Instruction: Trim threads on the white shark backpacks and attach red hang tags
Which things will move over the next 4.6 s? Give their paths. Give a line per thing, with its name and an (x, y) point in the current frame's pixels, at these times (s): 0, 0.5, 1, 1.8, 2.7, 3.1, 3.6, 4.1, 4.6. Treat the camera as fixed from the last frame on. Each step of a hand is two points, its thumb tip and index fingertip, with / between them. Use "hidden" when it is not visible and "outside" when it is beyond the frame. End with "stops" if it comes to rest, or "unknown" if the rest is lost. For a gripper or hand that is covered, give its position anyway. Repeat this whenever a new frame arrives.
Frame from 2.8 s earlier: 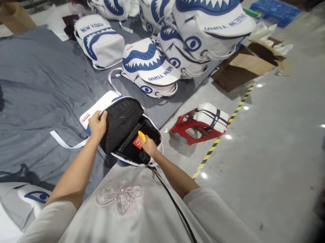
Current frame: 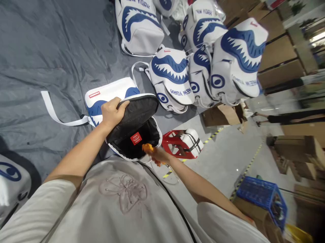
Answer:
white shark backpack: (124, 118) (133, 116) (138, 116) (137, 114) (135, 112) (135, 116) (126, 117) (127, 114) (130, 116)
orange air blow gun: (148, 149) (127, 136) (140, 127) (139, 135) (161, 127) (164, 128) (153, 116) (155, 115) (162, 116)
left hand: (128, 101)/(119, 108) (133, 105)/(124, 111) (121, 95)/(115, 103) (126, 95)/(120, 102) (129, 95)/(120, 98) (128, 98)/(118, 95) (143, 153)/(139, 145) (142, 154)/(141, 155) (144, 150)/(143, 151)
right hand: (148, 152)/(151, 153) (126, 137)/(128, 131) (139, 123)/(136, 124) (141, 131)/(137, 136) (156, 131)/(163, 135) (162, 131)/(169, 134) (151, 117)/(157, 113) (154, 119)/(166, 117) (162, 120)/(167, 119)

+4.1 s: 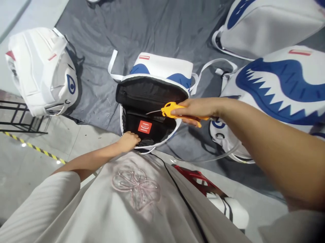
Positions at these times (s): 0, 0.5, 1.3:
orange air blow gun: (173, 110) (186, 123) (145, 136)
left hand: (138, 144)/(137, 144) (141, 140)/(140, 142) (146, 82)/(141, 82)
right hand: (169, 114)/(185, 121) (183, 129)/(189, 131) (145, 140)/(151, 139)

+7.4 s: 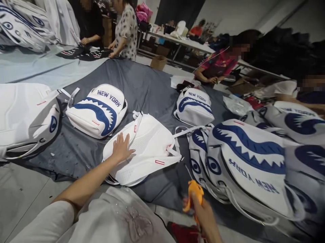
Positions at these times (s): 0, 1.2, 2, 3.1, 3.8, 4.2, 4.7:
white shark backpack: (141, 150) (140, 147) (139, 149) (142, 146) (142, 149) (142, 145) (146, 144)
orange air blow gun: hidden (147, 154) (181, 159) (162, 204) (146, 187) (149, 194) (150, 214)
left hand: (130, 147)/(125, 133) (121, 140)/(124, 146) (144, 179)/(148, 161) (118, 143)/(117, 144) (124, 142)/(133, 148) (124, 138)/(133, 144) (126, 137)/(136, 144)

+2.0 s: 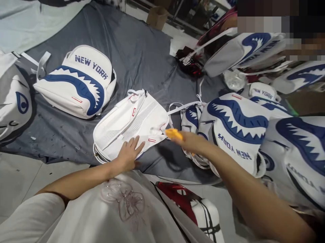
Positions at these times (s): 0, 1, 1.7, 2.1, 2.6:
white shark backpack: (131, 127) (134, 124) (134, 127) (134, 123) (138, 121)
orange air blow gun: (174, 135) (153, 175) (139, 161) (141, 167) (142, 183)
left hand: (137, 156)/(141, 139) (107, 123)/(106, 124) (115, 121)/(125, 127) (114, 117)/(125, 123) (115, 116)/(127, 123)
right hand: (173, 133)/(177, 135) (154, 177)/(156, 177) (137, 161)/(139, 164) (139, 169)/(141, 170) (138, 185)/(139, 187)

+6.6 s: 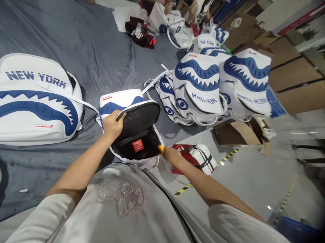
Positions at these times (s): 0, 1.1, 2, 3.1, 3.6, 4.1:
white shark backpack: (130, 127) (139, 119) (139, 120) (132, 130) (171, 111) (138, 104)
orange air blow gun: hidden (137, 137) (169, 137) hidden hidden (196, 93)
left hand: (124, 111)/(122, 116) (128, 106)/(124, 109) (132, 117)/(129, 118) (120, 132)/(113, 131) (147, 115)/(139, 112) (125, 115)/(120, 113)

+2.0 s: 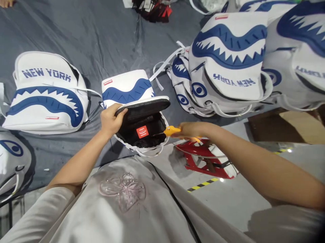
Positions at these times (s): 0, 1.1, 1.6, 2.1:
white shark backpack: (135, 111) (135, 122) (177, 100) (140, 94)
orange air blow gun: (173, 131) hidden hidden (214, 74)
left hand: (125, 108)/(124, 110) (121, 125)/(116, 123) (145, 106)/(139, 103) (124, 106)/(120, 105)

